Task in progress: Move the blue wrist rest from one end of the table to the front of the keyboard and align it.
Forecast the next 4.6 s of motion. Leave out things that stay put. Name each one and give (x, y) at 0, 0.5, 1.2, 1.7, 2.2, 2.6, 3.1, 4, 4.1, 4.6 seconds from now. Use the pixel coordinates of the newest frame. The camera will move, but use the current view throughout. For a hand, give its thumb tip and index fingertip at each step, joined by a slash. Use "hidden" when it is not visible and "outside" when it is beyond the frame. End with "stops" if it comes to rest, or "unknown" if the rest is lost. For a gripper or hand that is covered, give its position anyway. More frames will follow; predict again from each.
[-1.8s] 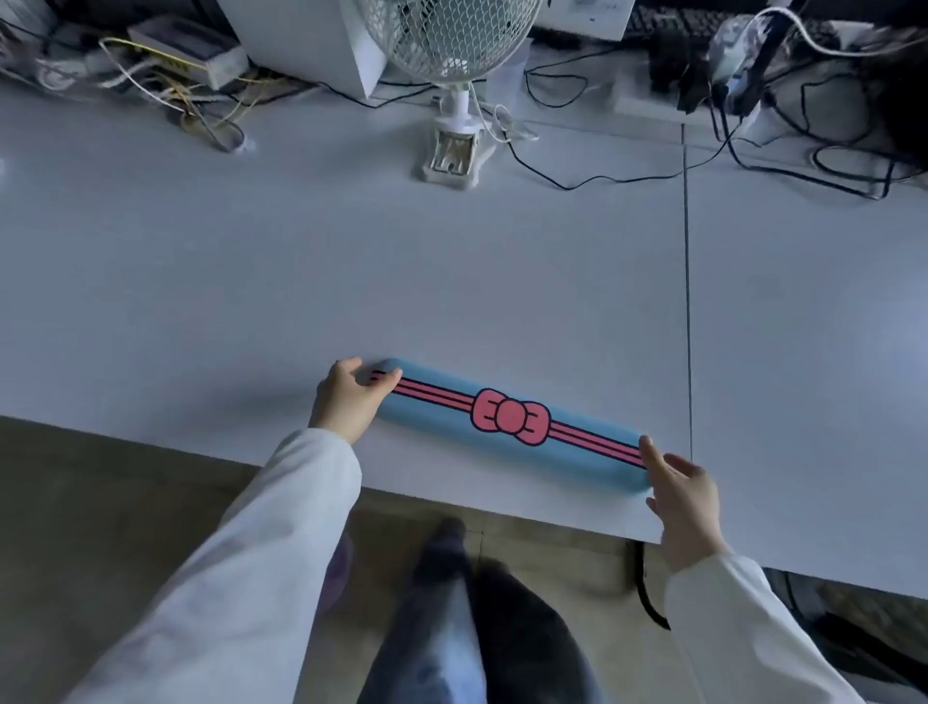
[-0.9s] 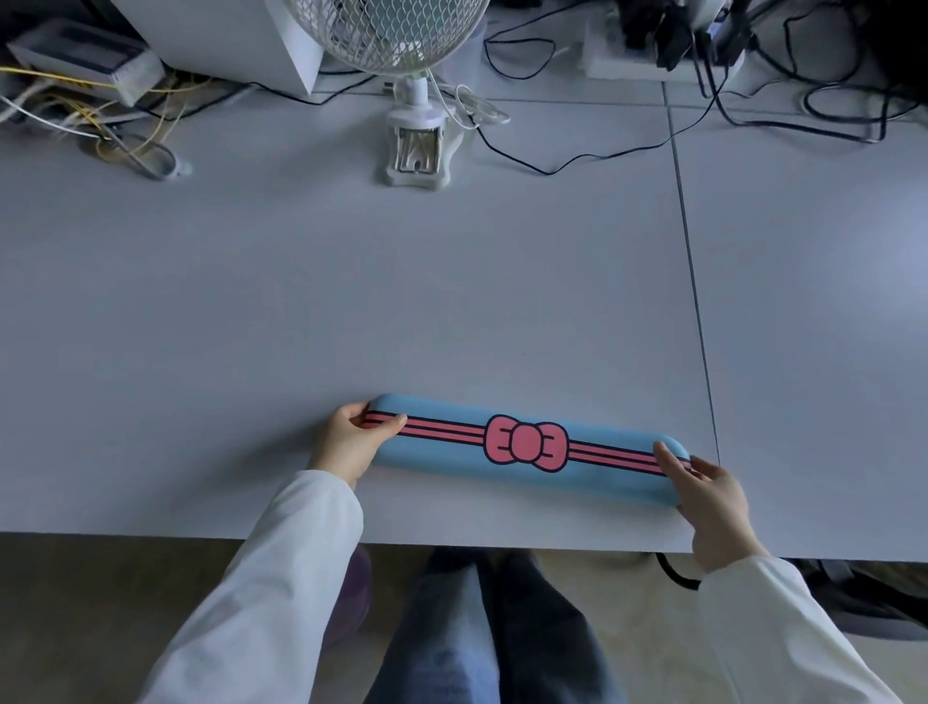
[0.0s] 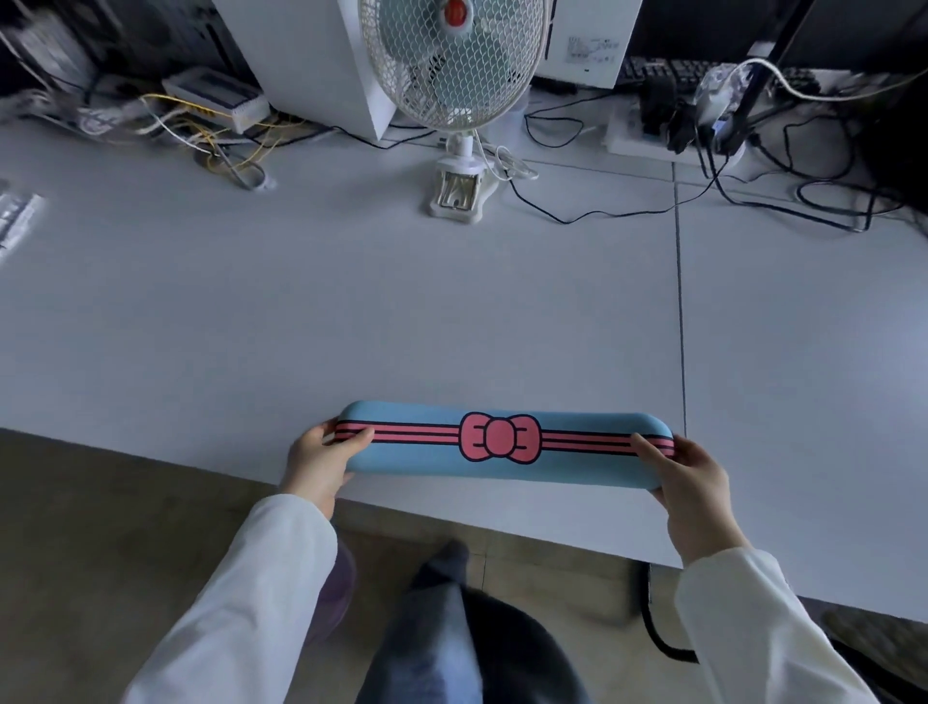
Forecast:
blue wrist rest with pink bow: (500, 441) (417, 504) outside outside outside outside outside outside outside outside
left hand: (374, 429)/(362, 417) (248, 566)/(235, 548) outside outside outside outside outside outside outside outside
right hand: (632, 434)/(646, 425) (558, 436)/(565, 415) outside/(18, 701) outside outside outside outside outside outside outside

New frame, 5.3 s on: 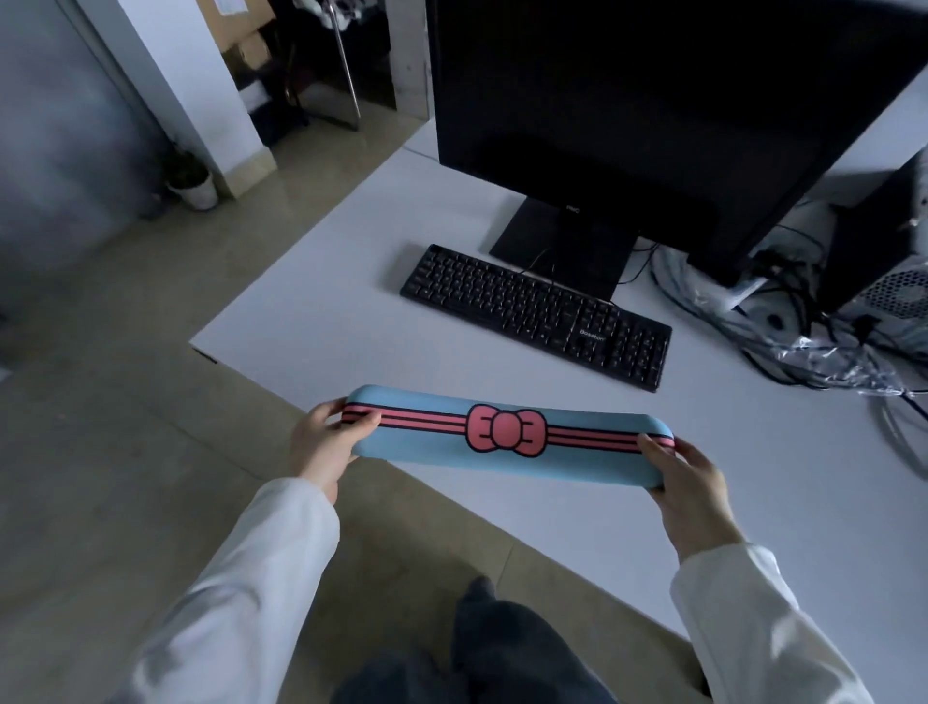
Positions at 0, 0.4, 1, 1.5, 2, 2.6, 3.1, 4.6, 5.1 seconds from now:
blue wrist rest with pink bow: (506, 435) (515, 413) (482, 410) (481, 414) (480, 412) (482, 417) (481, 412) (499, 379) (498, 372)
left hand: (380, 413)/(360, 401) (416, 367)/(401, 356) (427, 340)/(424, 327) (430, 340)/(428, 337) (427, 325)/(413, 317) (438, 344)/(420, 330) (424, 347)/(412, 330) (417, 340)/(397, 336) (461, 339)/(444, 317)
right hand: (640, 432)/(649, 426) (634, 443)/(641, 444) (565, 488)/(576, 501) (560, 493)/(572, 509) (581, 497)/(596, 527) (556, 490)/(572, 524) (563, 482)/(582, 498) (600, 411)/(613, 418) (557, 371)/(581, 367)

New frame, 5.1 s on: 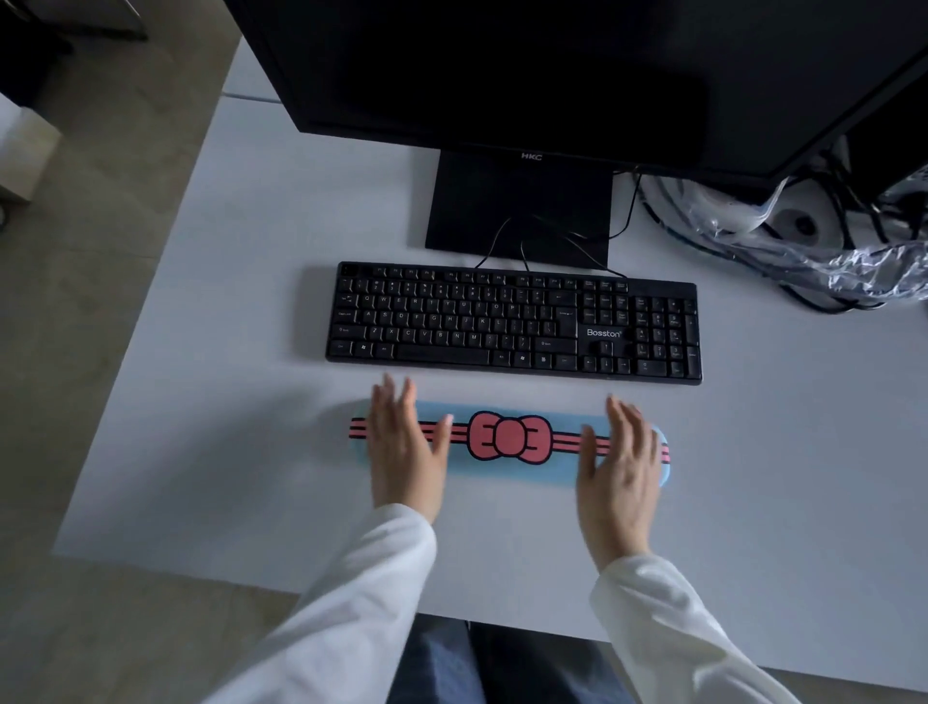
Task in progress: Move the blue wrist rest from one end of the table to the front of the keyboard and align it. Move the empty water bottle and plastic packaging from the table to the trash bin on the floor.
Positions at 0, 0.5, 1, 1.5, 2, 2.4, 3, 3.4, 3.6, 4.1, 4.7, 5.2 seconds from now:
blue wrist rest with pink bow: (509, 441) (509, 442) (508, 444) (509, 444) (508, 442) (504, 439) (495, 418) (495, 418) (495, 418) (495, 418) hidden hidden
left hand: (443, 415)/(406, 385) (494, 418)/(472, 379) (490, 421)/(483, 400) (492, 420)/(482, 387) (449, 417)/(449, 384) (409, 420)/(411, 385) (335, 453)/(316, 419) (588, 505)/(576, 456) (772, 576)/(764, 521) outside outside outside
right hand: (588, 424)/(614, 401) (520, 414)/(537, 371) (516, 418)/(519, 387) (517, 412)/(522, 387) (574, 428)/(570, 392) (626, 435)/(625, 398) (733, 518)/(764, 500) outside outside outside outside outside

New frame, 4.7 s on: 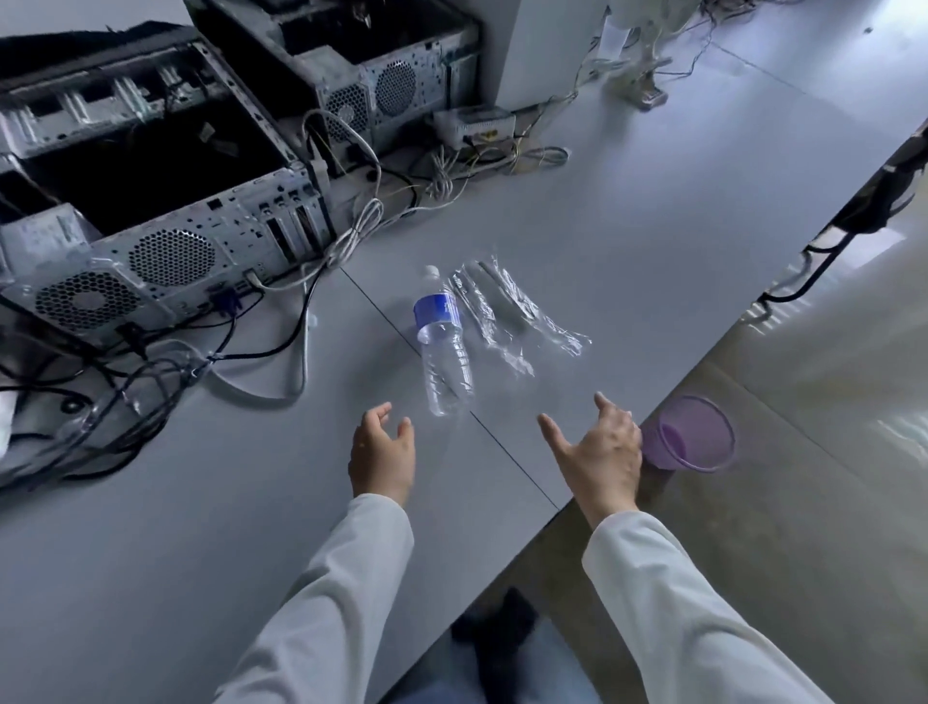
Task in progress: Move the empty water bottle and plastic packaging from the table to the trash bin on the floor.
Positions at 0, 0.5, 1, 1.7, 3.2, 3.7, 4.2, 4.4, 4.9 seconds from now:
empty water bottle with blue label: (442, 345) (442, 345) (442, 340) (465, 349) (829, 423) (805, 388) (714, 423) (694, 431) (709, 425)
clear plastic packaging with spoon: (518, 316) (518, 316) (508, 310) (540, 317) (899, 448) (865, 414) (746, 446) (724, 448) (719, 446)
left hand: (401, 418)/(386, 405) (426, 329)/(397, 339) (444, 318)/(400, 328) (458, 325)/(462, 338) (853, 393)/(830, 408) (827, 358)/(803, 374) (728, 404)/(704, 410) (705, 414)/(696, 422) (703, 404)/(686, 416)
right hand: (543, 414)/(602, 392) (489, 321)/(543, 292) (483, 317)/(513, 296) (519, 316)/(528, 325) (903, 424)/(889, 440) (871, 409)/(867, 408) (747, 436)/(750, 440) (723, 442)/(730, 442) (726, 424)/(728, 435)

